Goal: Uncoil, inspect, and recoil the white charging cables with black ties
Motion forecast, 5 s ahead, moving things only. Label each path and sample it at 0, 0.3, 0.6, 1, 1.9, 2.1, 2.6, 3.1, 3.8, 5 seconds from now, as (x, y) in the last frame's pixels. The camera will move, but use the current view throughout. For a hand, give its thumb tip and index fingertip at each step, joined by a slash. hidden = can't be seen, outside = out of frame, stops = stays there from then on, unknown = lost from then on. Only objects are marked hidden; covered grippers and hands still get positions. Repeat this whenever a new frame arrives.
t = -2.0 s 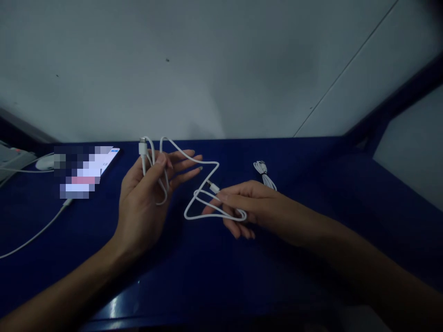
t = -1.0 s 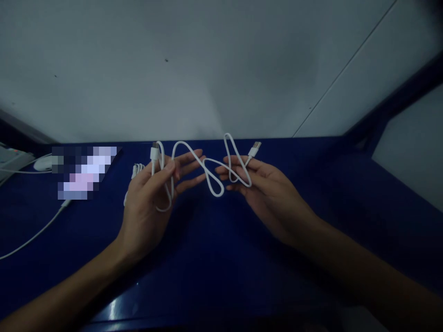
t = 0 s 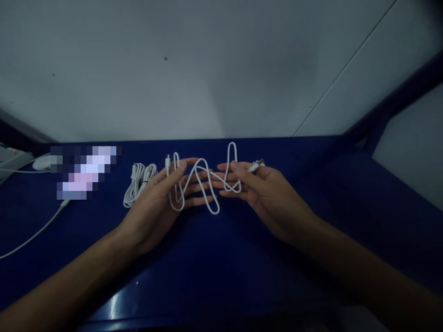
left hand: (191, 162)/(202, 161) (184, 159)/(199, 159) (181, 159)/(199, 158) (179, 157)/(196, 156) (188, 165)/(208, 165) (190, 165)/(210, 168) (211, 183)/(212, 167) (208, 181)/(211, 167) (207, 179)/(208, 164) (204, 176)/(207, 163)
right hand: (229, 161)/(220, 168) (235, 156)/(226, 165) (231, 160)/(223, 168) (226, 166)/(221, 187) (227, 168)/(217, 179) (228, 168)/(218, 177) (225, 171)/(220, 179) (225, 168)/(219, 179) (230, 168)/(216, 172) (237, 162)/(222, 167)

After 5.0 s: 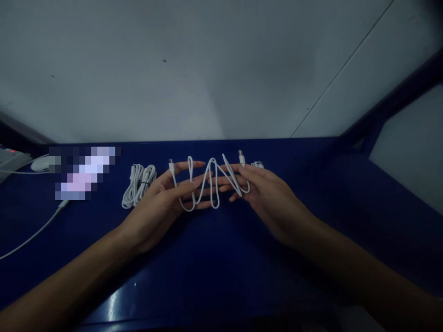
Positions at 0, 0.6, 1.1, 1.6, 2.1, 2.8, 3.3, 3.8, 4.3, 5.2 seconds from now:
white charging cable: (210, 182) (211, 182) (211, 181) (210, 180) (210, 180) (204, 181) (203, 183) (204, 187) (204, 196) (201, 194)
left hand: (203, 178)/(206, 165) (200, 182)/(202, 161) (201, 181)/(201, 160) (197, 178)/(198, 156) (192, 174)/(191, 153) (193, 172)/(193, 151) (197, 172)/(202, 153) (203, 177)/(216, 170) (220, 190)/(234, 183) (202, 171)/(224, 188)
right hand: (236, 164)/(221, 169) (238, 161)/(224, 165) (240, 161)/(224, 164) (240, 162)/(223, 163) (242, 162)/(228, 166) (227, 170)/(215, 180) (224, 171)/(213, 182) (215, 180)/(202, 186) (207, 195)/(208, 186) (209, 190)/(206, 178)

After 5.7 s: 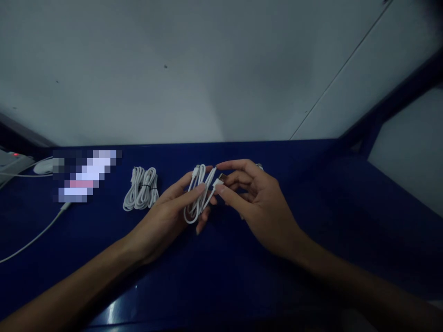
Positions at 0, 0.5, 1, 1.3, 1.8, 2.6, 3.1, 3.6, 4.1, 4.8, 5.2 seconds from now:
white charging cable: (201, 192) (203, 194) (205, 197) (210, 193) (203, 198) (205, 210) (217, 221) (221, 217) (225, 216) (227, 229) (219, 232)
left hand: (207, 184)/(215, 172) (212, 188)/(219, 169) (212, 190)/(226, 193) (214, 188)/(216, 209) (206, 181)/(193, 226) (215, 205)/(211, 241) (221, 212)/(210, 246) (223, 204)/(228, 238) (227, 209)/(217, 238) (232, 223)/(213, 250) (231, 218)/(216, 253)
right hand: (215, 186)/(214, 171) (214, 187)/(215, 169) (210, 193)/(213, 174) (211, 200)/(210, 178) (202, 206)/(205, 190) (199, 221)/(209, 210) (204, 210)/(218, 220) (218, 191)/(232, 224) (213, 192)/(229, 215) (225, 209)/(233, 223) (219, 202)/(232, 218)

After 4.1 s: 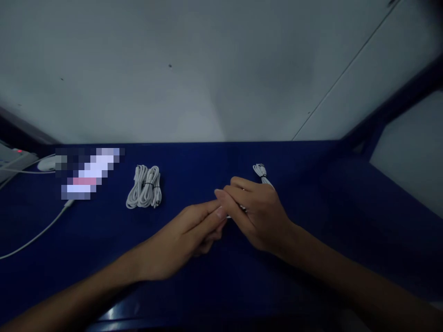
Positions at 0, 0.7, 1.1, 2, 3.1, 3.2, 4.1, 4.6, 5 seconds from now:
white charging cable: (229, 215) (232, 228) (224, 230) (220, 227) (223, 207) (214, 186) (204, 177) (212, 176) (213, 180)
left hand: (232, 209)/(222, 237) (237, 222)/(219, 249) (236, 217)/(222, 251) (232, 221)/(211, 242) (226, 214)/(217, 235) (215, 200)/(206, 221) (209, 185)/(200, 204) (214, 191)/(208, 212) (206, 178)/(198, 209)
right hand: (218, 192)/(232, 215) (231, 208)/(237, 223) (225, 202)/(236, 217) (212, 208)/(238, 217) (222, 184)/(231, 198) (233, 167)/(227, 178) (221, 182)/(221, 186) (214, 190)/(215, 195) (215, 191)/(214, 196)

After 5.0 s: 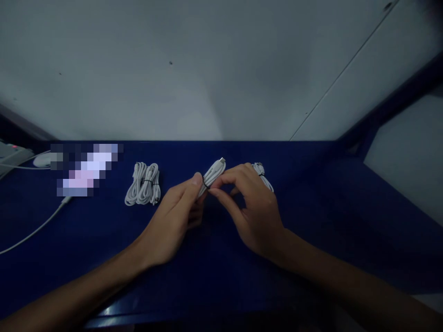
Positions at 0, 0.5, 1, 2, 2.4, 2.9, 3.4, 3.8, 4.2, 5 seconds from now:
white charging cable: (211, 177) (208, 181) (214, 191) (210, 181) (211, 182) (212, 182) (210, 181) (211, 185) (212, 187) (211, 188)
black cable tie: (206, 185) (203, 190) (207, 198) (202, 190) (202, 190) (205, 191) (204, 192) (205, 194) (209, 192) (214, 185)
left hand: (205, 175)/(196, 205) (202, 174)/(193, 210) (208, 183)/(191, 217) (199, 175)/(188, 212) (201, 177)/(189, 214) (201, 176)/(194, 213) (201, 178)/(197, 213) (205, 178)/(199, 216) (209, 177)/(215, 184) (220, 184)/(222, 188)
right hand: (213, 188)/(212, 192) (208, 196)/(217, 175) (208, 207)/(216, 193) (210, 200)/(210, 199) (209, 197)/(213, 196) (210, 192)/(214, 200) (211, 194)/(218, 203) (211, 195)/(219, 202) (216, 192)/(220, 203) (218, 188)/(218, 203)

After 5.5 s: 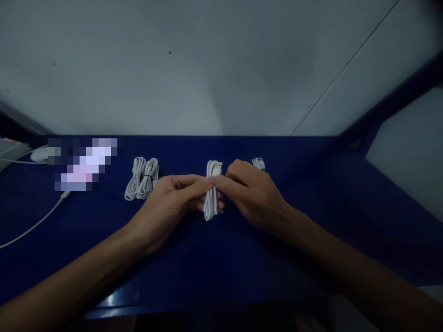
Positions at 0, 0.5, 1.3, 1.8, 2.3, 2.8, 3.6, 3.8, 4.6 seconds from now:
white charging cable: (212, 189) (224, 168) (224, 170) (218, 172) (217, 182) (220, 182) (217, 184) (217, 184) (214, 177)
left hand: (218, 180)/(224, 191) (213, 178)/(208, 170) (212, 189)/(224, 174) (218, 184)/(218, 174) (216, 181)/(223, 189) (216, 186)/(218, 164) (217, 181)/(220, 189) (216, 181)/(220, 197) (211, 175)/(223, 175)
right hand: (221, 183)/(211, 193) (223, 168)/(227, 181) (221, 174)/(226, 187) (224, 178)/(225, 190) (229, 180)/(221, 193) (225, 172)/(226, 186) (223, 181)/(224, 195) (226, 182)/(220, 197) (223, 179)/(222, 182)

